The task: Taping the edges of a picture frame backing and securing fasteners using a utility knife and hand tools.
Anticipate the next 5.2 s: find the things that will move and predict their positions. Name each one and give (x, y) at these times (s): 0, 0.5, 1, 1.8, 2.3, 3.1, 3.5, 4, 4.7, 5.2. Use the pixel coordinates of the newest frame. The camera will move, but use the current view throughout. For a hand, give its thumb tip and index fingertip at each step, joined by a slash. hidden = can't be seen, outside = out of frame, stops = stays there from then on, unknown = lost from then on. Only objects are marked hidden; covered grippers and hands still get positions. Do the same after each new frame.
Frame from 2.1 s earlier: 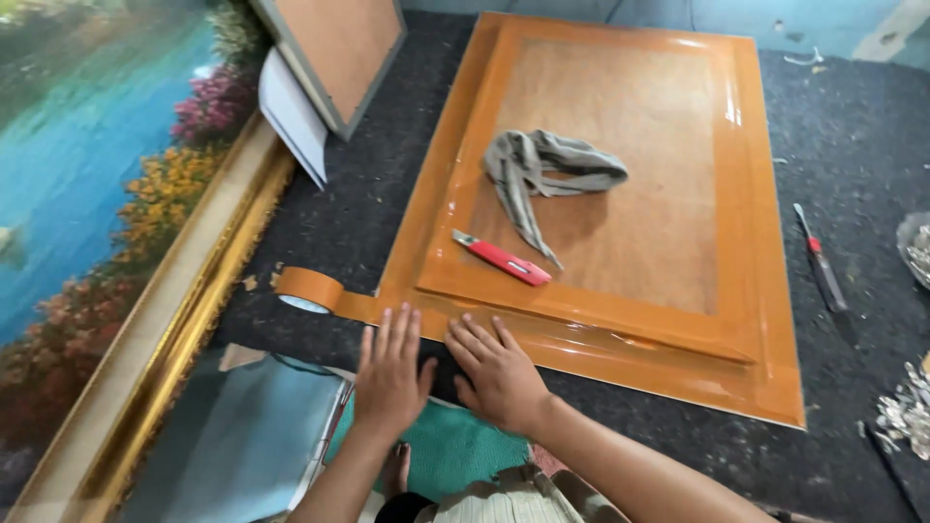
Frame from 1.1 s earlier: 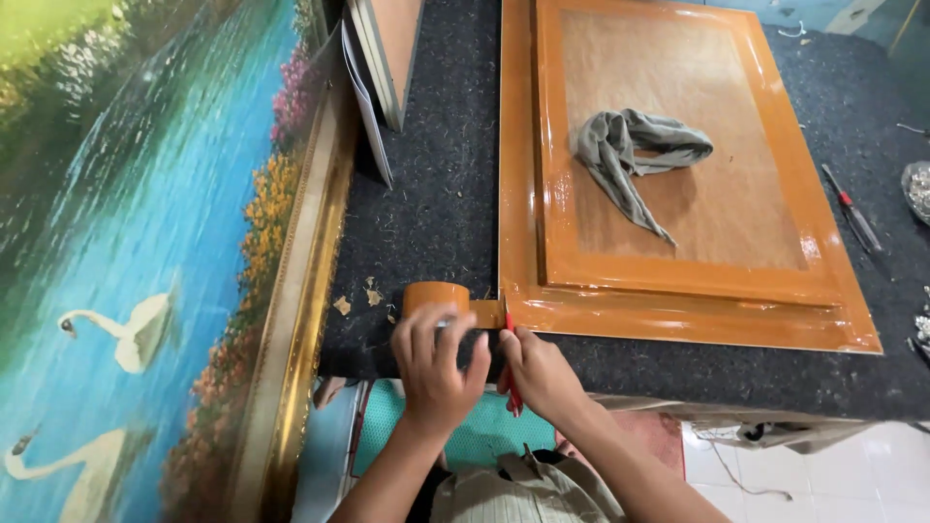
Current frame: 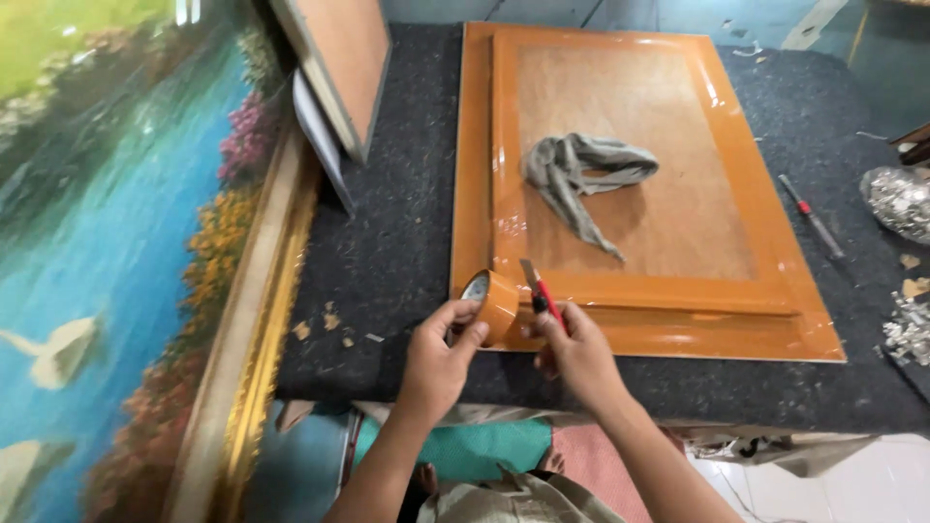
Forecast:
brown tape roll: (491, 307) (656, 211) stops
red utility knife: (545, 302) (701, 234) (712, 240) stops
grey cloth rag: (581, 171) (581, 171) (636, 152) (733, 405) (539, 398) (559, 356) (754, 405) (751, 414) (798, 435) (787, 433)
left hand: (487, 325)/(485, 309) (665, 237)/(675, 227) (665, 164)/(662, 149) (492, 312)/(470, 271) (451, 335)/(451, 296) (515, 379)/(519, 329) (617, 409)/(629, 347) (688, 419)/(703, 354) (754, 415)/(769, 349) (754, 416)/(775, 350)
right hand: (541, 318)/(533, 316) (726, 238)/(727, 224) (795, 227)/(785, 204) (681, 371)/(678, 324) (510, 366)/(490, 332) (557, 364)/(549, 326) (783, 365)/(780, 335) (814, 359)/(799, 335) (869, 382)/(870, 336) (844, 396)/(859, 347)

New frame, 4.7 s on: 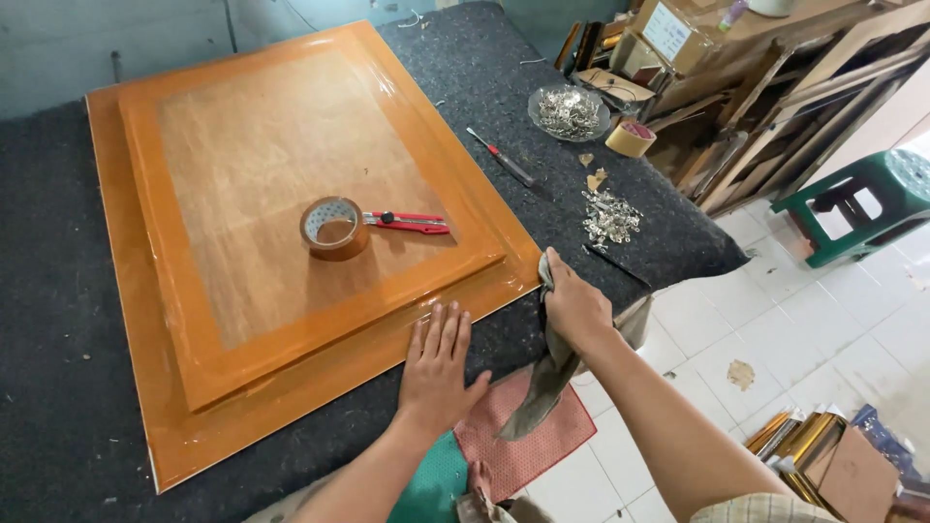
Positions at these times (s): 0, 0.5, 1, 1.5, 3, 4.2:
grey cloth rag: (552, 356) (542, 359) (453, 331) (268, 438) (407, 417) (532, 322)
left hand: (491, 372)/(467, 310) (493, 371)/(472, 309) (415, 410)/(394, 356) outside/(153, 492) (260, 506)/(196, 454) (526, 349)/(507, 282)
right hand: (557, 293)/(550, 249) (548, 314)/(545, 263) (467, 350)/(450, 300) (285, 463)/(244, 417) (399, 384)/(409, 319) (548, 306)/(511, 275)

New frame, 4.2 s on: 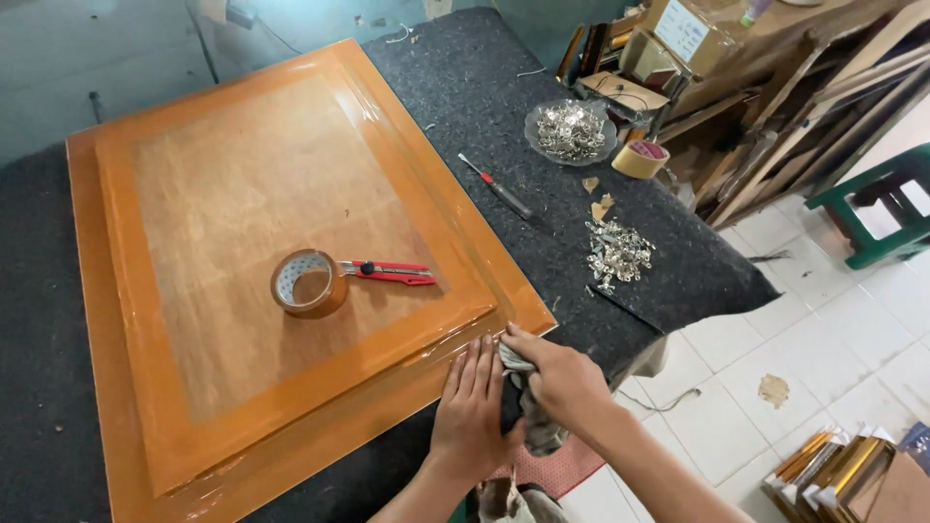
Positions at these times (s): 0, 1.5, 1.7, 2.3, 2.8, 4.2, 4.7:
brown tape roll: (310, 283) (310, 283) (310, 283) (310, 283) (310, 283) (309, 286) (384, 261)
red utility knife: (391, 272) (391, 272) (391, 272) (391, 272) (391, 272) (391, 272) (459, 208)
grey cloth rag: (529, 392) (437, 379) (300, 433) outside stops
left hand: (523, 420)/(498, 348) (397, 409)/(408, 393) (192, 477)/(211, 463) outside (53, 479)/(92, 445) (341, 261)/(269, 241) (419, 242)/(358, 220)
right hand: (545, 378)/(504, 337) (425, 316)/(421, 295) (289, 384)/(277, 360) outside (165, 406)/(185, 378) (417, 245)/(404, 236) (467, 213)/(462, 201)

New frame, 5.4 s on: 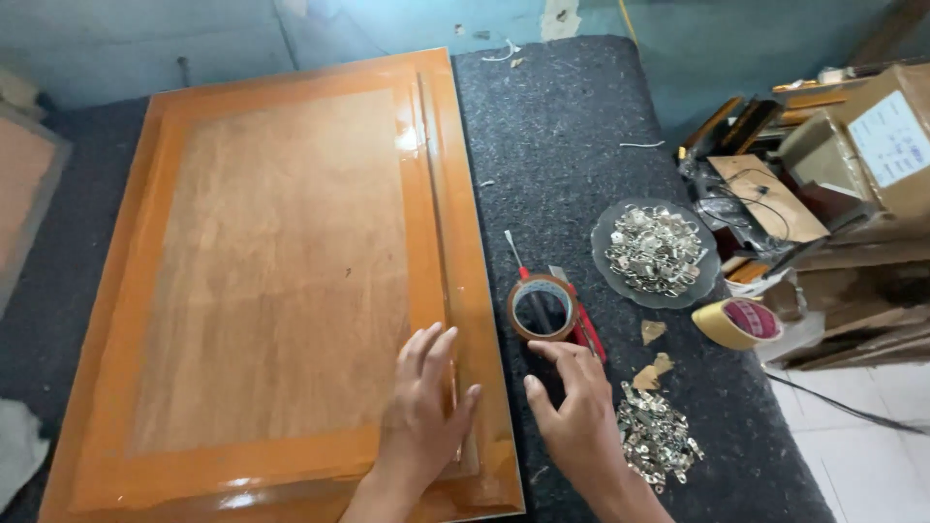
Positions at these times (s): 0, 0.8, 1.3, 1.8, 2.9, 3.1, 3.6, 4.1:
wooden picture frame with taped backing: (283, 259) (283, 259) (281, 243) (276, 252) (180, 216) (112, 145) outside outside
left hand: (473, 386)/(453, 334) outside/(286, 458) outside/(295, 458) outside/(279, 474) outside/(50, 433) outside unknown
right hand: (532, 377)/(532, 345) (449, 400)/(486, 353) (455, 409)/(500, 375) (482, 413)/(517, 419) (470, 372)/(450, 339) (448, 249)/(415, 281) outside outside

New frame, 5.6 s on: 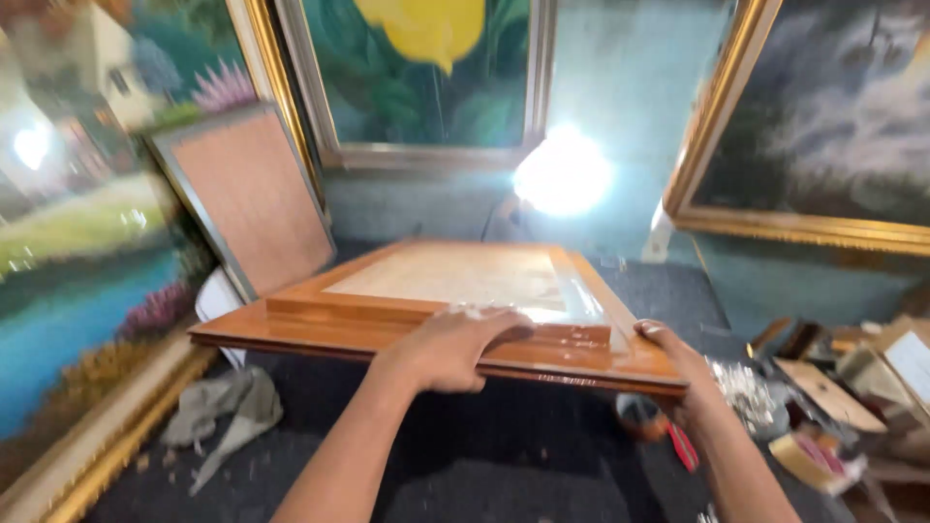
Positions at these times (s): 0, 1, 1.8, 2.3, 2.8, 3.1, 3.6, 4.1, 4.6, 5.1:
wooden picture frame with taped backing: (453, 285) (460, 339) stops
small metal hanger: hidden hidden hidden hidden hidden (720, 383) (724, 392) (690, 410) (680, 414) (671, 411)
left hand: (473, 381)/(529, 324) (487, 518)/(483, 464) (510, 496)/(488, 460) (580, 453)/(566, 444) (667, 422)/(659, 417) (683, 415)/(676, 408) (731, 387)/(721, 388) (681, 397)/(685, 407) (672, 402)/(674, 411) (664, 401)/(667, 408)
right hand: (645, 328)/(639, 323) outside/(619, 506) (687, 478)/(667, 470) (749, 425)/(736, 423) (717, 389)/(712, 376) (716, 385)/(713, 375) (727, 401)/(725, 406) (721, 397)/(711, 388) (713, 392)/(715, 392) (726, 384)/(732, 389)

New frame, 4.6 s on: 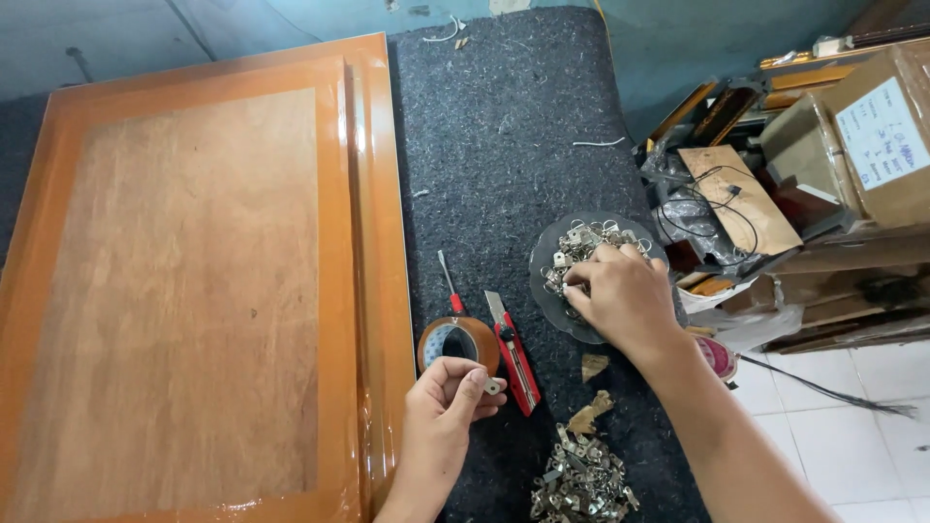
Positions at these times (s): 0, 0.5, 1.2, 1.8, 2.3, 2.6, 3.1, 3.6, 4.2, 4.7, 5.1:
brown tape roll: (456, 346) (456, 346) (456, 346) (456, 346) (456, 346) (456, 346) (450, 364) (492, 416) (484, 426) stops
screwdriver with red collar: (455, 299) (455, 299) (455, 299) (455, 299) (455, 299) (455, 299) (455, 299) (455, 299) (414, 346) (329, 480) (303, 484)
small metal hanger: (494, 385) (476, 392) (405, 474) outside outside outside (251, 522) (255, 507) (221, 504) (241, 506) (217, 509)
small metal fastener: hidden (582, 284) (447, 467) outside outside outside hidden hidden hidden hidden hidden
left hand: (481, 370)/(487, 376) (464, 381)/(473, 384) (394, 479)/(390, 484) outside outside outside outside (252, 512)/(264, 519) (221, 510)/(228, 520) (240, 512)/outside (213, 514)/outside
right hand: (564, 290)/(570, 282) (577, 291)/(587, 289) (452, 466)/(438, 461) outside outside outside (447, 384)/(467, 346) (482, 362)/(483, 333) (369, 405)/(407, 393) (286, 504)/(291, 514) (249, 507)/outside

